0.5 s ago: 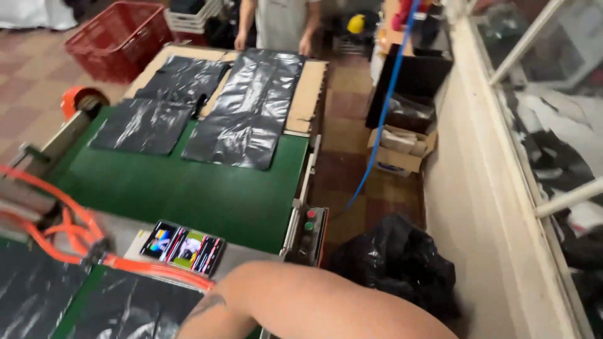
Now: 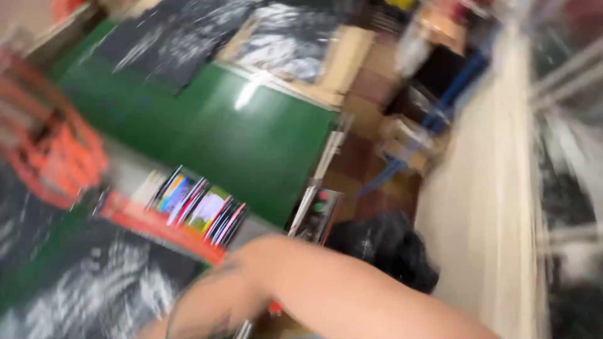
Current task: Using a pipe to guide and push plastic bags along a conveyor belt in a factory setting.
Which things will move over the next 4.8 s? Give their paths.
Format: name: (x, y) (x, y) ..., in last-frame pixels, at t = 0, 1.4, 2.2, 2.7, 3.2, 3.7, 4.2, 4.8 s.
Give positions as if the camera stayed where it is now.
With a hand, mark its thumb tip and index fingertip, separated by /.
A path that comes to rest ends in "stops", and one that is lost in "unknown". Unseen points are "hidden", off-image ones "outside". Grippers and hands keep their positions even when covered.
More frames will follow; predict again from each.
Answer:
long white wrapped pipe: hidden outside (106, 185) outside outside (134, 173) outside outside

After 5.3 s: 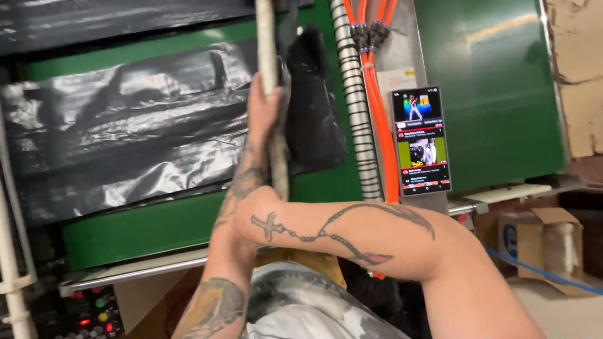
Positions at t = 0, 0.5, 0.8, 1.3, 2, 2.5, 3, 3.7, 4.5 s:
long white wrapped pipe: (269, 71) (98, 146) outside (31, 135) (241, 83) (78, 211) (37, 138) (226, 106) (7, 198)
left hand: (276, 88)/(255, 74) (119, 179)/(94, 157) (17, 293)/outside (71, 165)/(24, 147) (241, 95)/(237, 84) (124, 248)/(84, 244) (80, 161)/(32, 150) (229, 133)/(215, 112) (64, 219)/(13, 219)
right hand: (257, 220)/(266, 227) (258, 226)/(271, 232) (256, 225)/(258, 224) (259, 221)/(264, 219) (258, 237)/(265, 233) (266, 229)/(277, 228) (258, 232)/(272, 233) (265, 256)/(276, 243) (253, 242)/(256, 229)

